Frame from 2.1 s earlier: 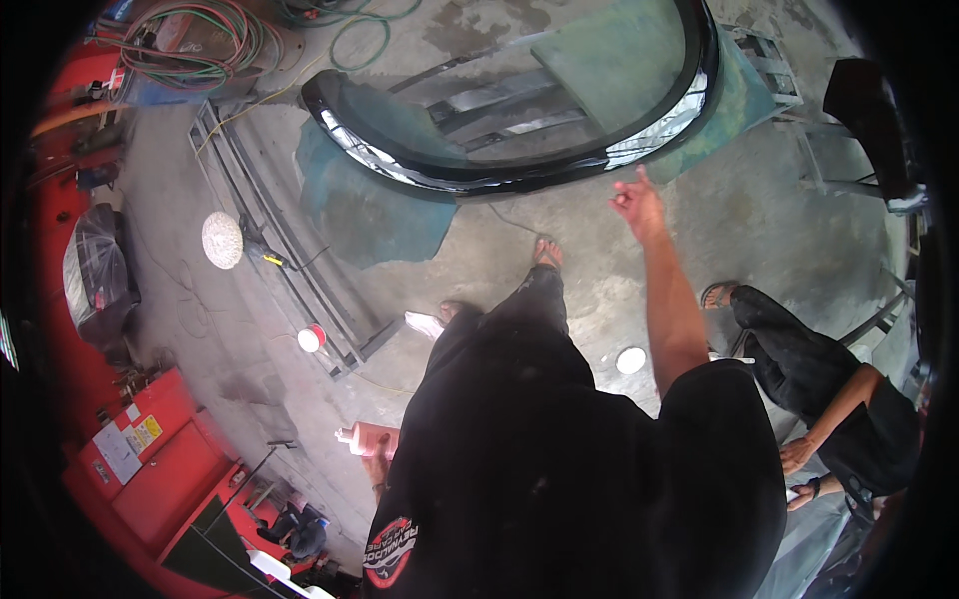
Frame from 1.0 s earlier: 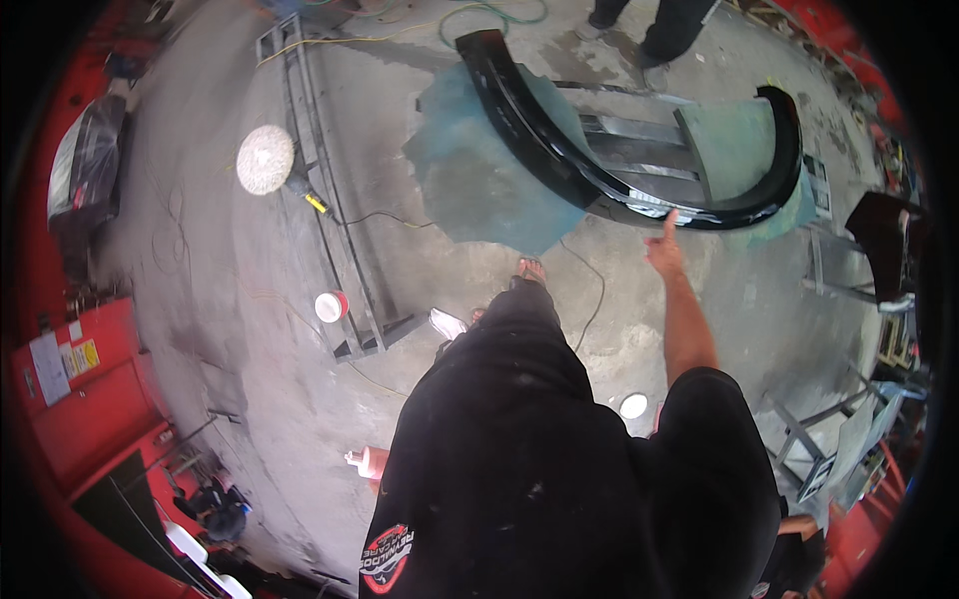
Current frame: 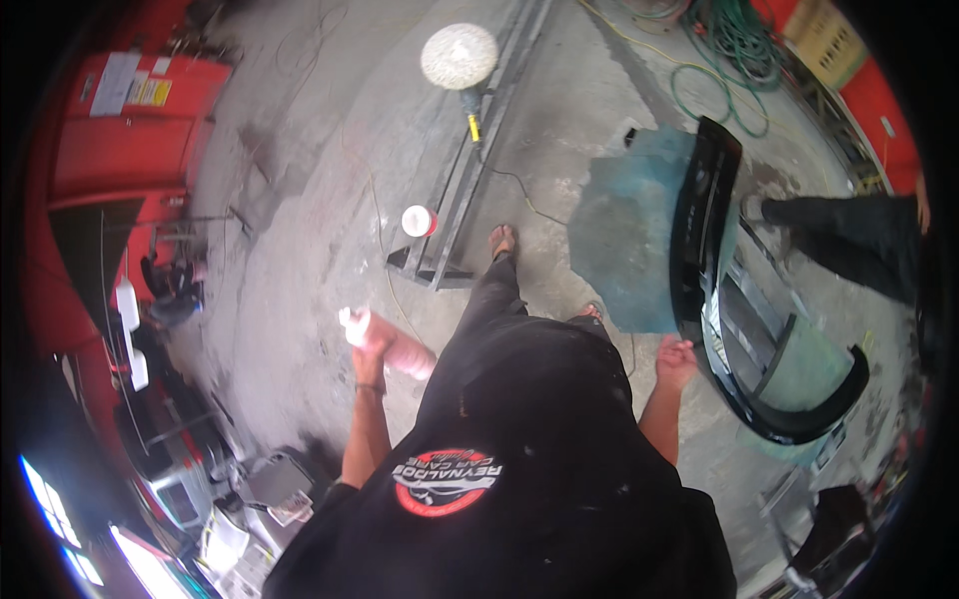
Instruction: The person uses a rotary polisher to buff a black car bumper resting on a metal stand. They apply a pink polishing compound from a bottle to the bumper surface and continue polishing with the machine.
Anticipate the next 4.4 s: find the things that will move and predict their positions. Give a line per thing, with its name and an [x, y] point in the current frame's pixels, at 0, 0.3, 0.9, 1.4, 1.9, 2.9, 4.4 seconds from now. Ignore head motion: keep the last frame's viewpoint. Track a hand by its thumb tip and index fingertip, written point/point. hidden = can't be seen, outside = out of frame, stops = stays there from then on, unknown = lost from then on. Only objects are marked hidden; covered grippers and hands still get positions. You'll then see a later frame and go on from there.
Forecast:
pink polishing compound bottle: [390, 343] [378, 266] [417, 305] [420, 294] [417, 257] [430, 314] [350, 180]
left hand: [389, 339]/[370, 320] [369, 257]/[357, 247] [400, 286]/[386, 295] [413, 283]/[399, 296] [403, 234]/[381, 252] [418, 287]/[411, 306] [379, 18]/[371, 17]
right hand: [684, 343]/[684, 336] [690, 293]/[691, 286] [603, 266]/[617, 259] [590, 259]/[591, 249] [627, 274]/[638, 268] [631, 283]/[635, 277] [608, 352]/[629, 346]

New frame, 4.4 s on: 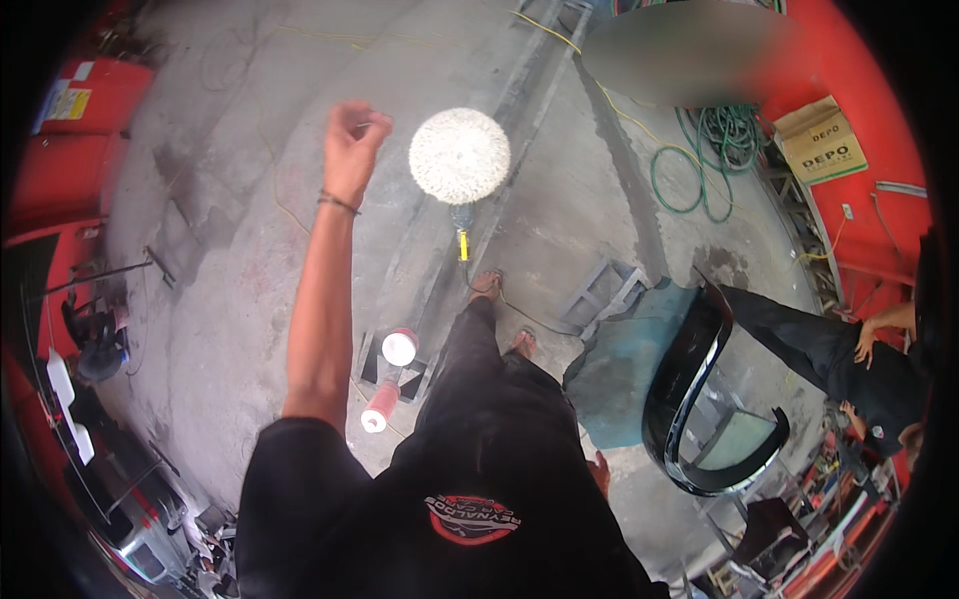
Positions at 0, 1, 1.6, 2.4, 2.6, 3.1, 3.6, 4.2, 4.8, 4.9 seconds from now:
rotary polisher with white wool pad: [460, 186] [470, 191] [497, 341] [519, 546] [524, 552] outside [536, 561] [605, 475] [624, 473] [624, 476]
left hand: [388, 121]/[371, 110] [459, 160]/[459, 152] [459, 320]/[473, 299] [518, 530]/[526, 505] [532, 572]/[543, 546] outside [542, 560]/[541, 547] [615, 487]/[611, 473] [630, 493]/[628, 482] [630, 495]/[629, 484]
right hand: [584, 461]/[598, 449] [477, 525]/[487, 522] [499, 436]/[522, 413] [501, 537]/[532, 544] [511, 518]/[556, 519] outside/[543, 578] [521, 575]/[510, 546] [544, 509]/[539, 502] [559, 504]/[559, 493] [561, 506]/[560, 496]

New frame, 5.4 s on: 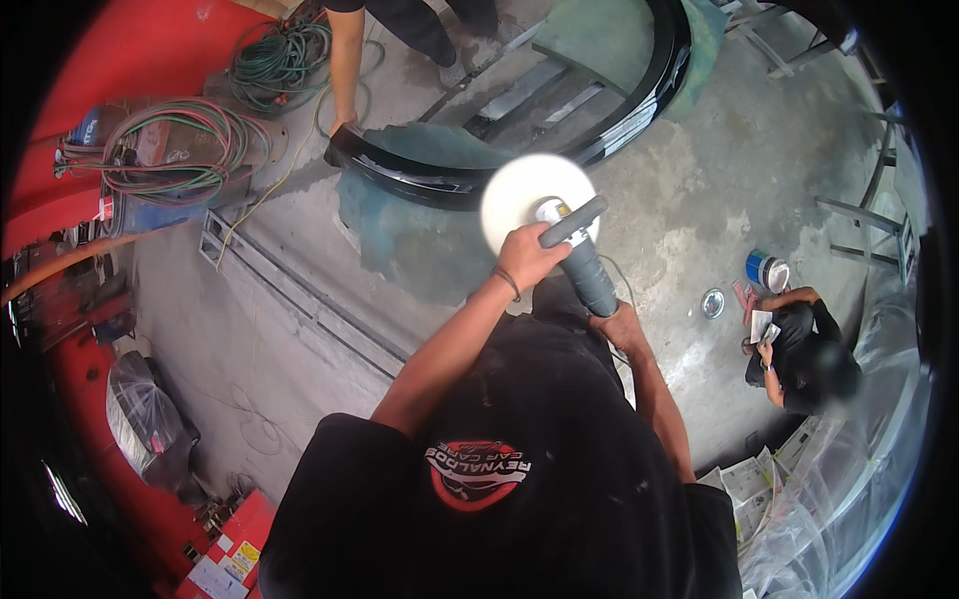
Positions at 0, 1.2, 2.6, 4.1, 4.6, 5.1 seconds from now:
rotary polisher with white wool pad: [563, 237] [563, 223] [553, 232] [569, 205] [473, 227] [532, 221]
left hand: [567, 247]/[554, 238] [564, 227]/[554, 224] [554, 240]/[544, 237] [571, 188]/[564, 181] [461, 215]/[451, 210] outside
right hand: [590, 320]/[601, 308] [577, 311]/[592, 303] [571, 320]/[582, 312] [619, 298]/[634, 302] [510, 309]/[529, 299] [543, 316]/[551, 315]

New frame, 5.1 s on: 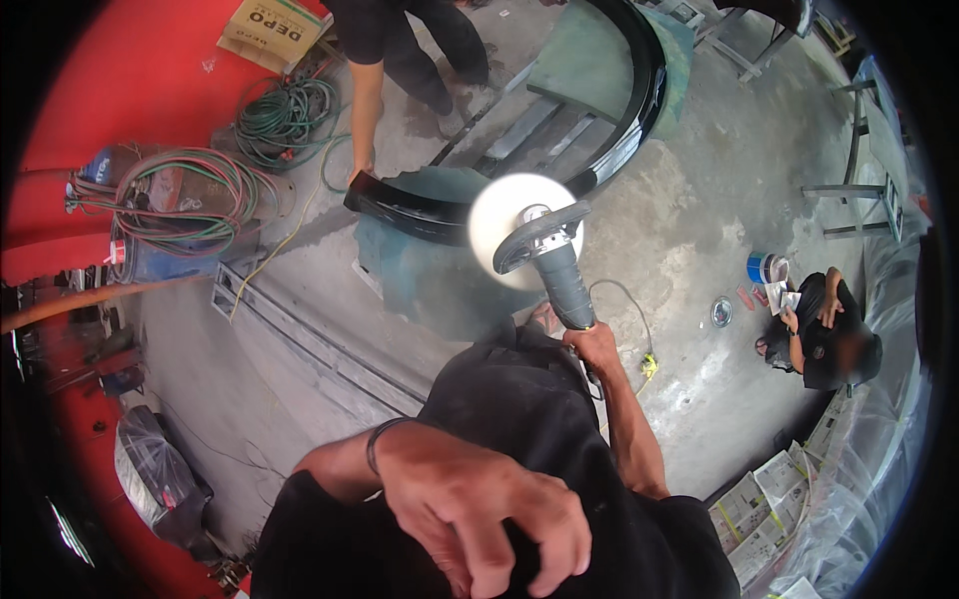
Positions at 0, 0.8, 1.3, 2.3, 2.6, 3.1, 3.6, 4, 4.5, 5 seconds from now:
rotary polisher with white wool pad: [545, 249] [528, 258] [487, 255] [521, 262] [528, 273] [432, 271] [434, 266] [490, 281] [428, 247] [363, 213]
left hand: outside [194, 404]/[236, 425] [180, 477]/[177, 451] [518, 259]/[503, 237] [536, 278]/[523, 264] [416, 274]/[412, 266] [422, 264]/[420, 254] [493, 281]/[490, 267] [427, 232]/[428, 223] [353, 188]/[356, 188]
right hand: [567, 337]/[574, 336] [517, 354]/[523, 360] [472, 344]/[477, 351] [509, 354]/[515, 359] [509, 364]/[511, 366] [436, 359]/[455, 359] [434, 352]/[453, 352] [479, 370]/[488, 377] [440, 339]/[450, 346] [394, 288]/[408, 296]

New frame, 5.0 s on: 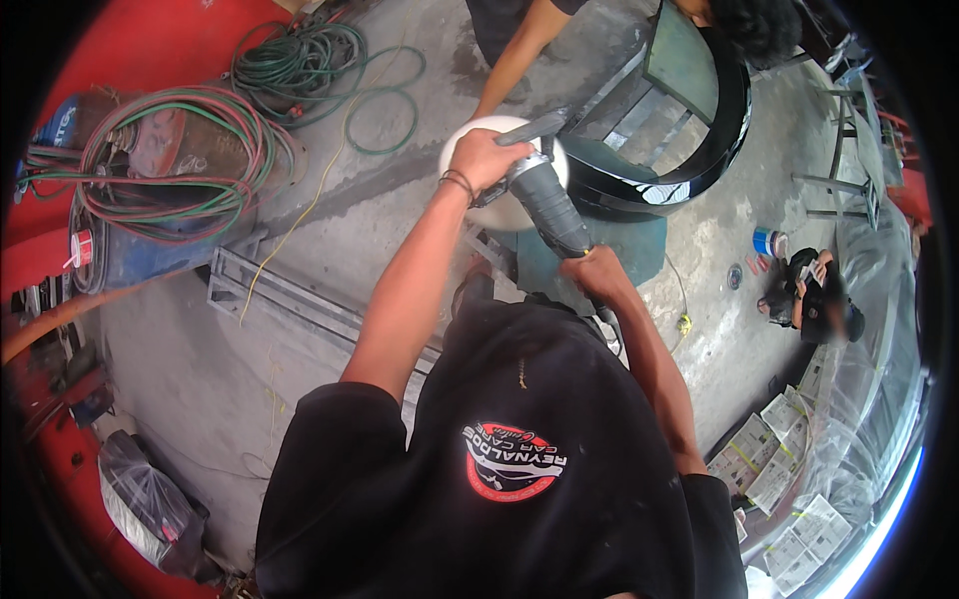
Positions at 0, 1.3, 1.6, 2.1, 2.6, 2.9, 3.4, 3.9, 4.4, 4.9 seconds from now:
rotary polisher with white wool pad: [529, 180] [544, 228] [511, 203] [558, 233] [648, 242] [643, 255] [531, 223] [570, 236] [642, 251] [702, 237]
left hand: [531, 149]/[514, 148] [522, 214]/[521, 220] [483, 190]/[481, 199] [567, 225]/[546, 221] [671, 244]/[654, 224] [672, 264]/[651, 247] [540, 217]/[529, 209] [587, 221]/[565, 217] [670, 242]/[646, 228] [724, 220]/[705, 211]
right hand: [565, 268]/[577, 276] [605, 289]/[616, 280] [568, 267]/[580, 261] [564, 323]/[573, 317] [611, 321]/[613, 327] [596, 333]/[600, 336] [520, 311]/[530, 303] [534, 315]/[544, 313] [598, 319]/[600, 319] [677, 306]/[677, 314]

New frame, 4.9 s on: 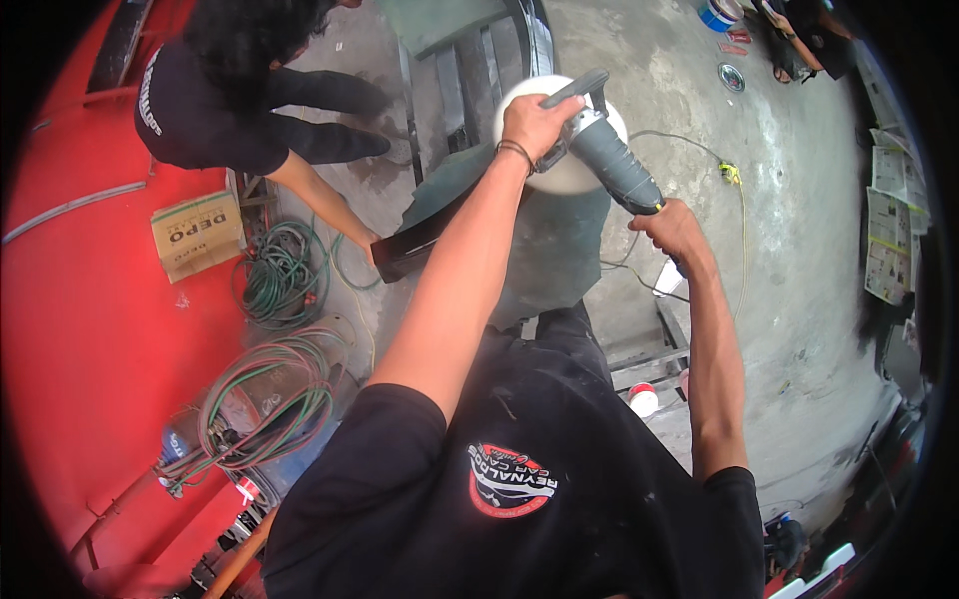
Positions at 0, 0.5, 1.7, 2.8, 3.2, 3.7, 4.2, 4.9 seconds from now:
rotary polisher with white wool pad: [589, 138] [580, 185] [526, 248] [519, 244] [502, 259] [485, 270] [515, 219] [419, 283]
left hand: [580, 103]/[565, 110] [575, 153]/[562, 164] [520, 258]/[509, 255] [515, 238]/[506, 227] [482, 270]/[484, 257] [480, 271]/[468, 267] [567, 228]/[549, 199] [446, 316]/[445, 288]
right hand: [636, 226]/[650, 228] [637, 272]/[649, 262] [577, 336]/[594, 324] [564, 331]/[581, 322] [558, 344]/[574, 333] [519, 348]/[531, 330] [454, 294]/[454, 293] [353, 320]/[357, 315]

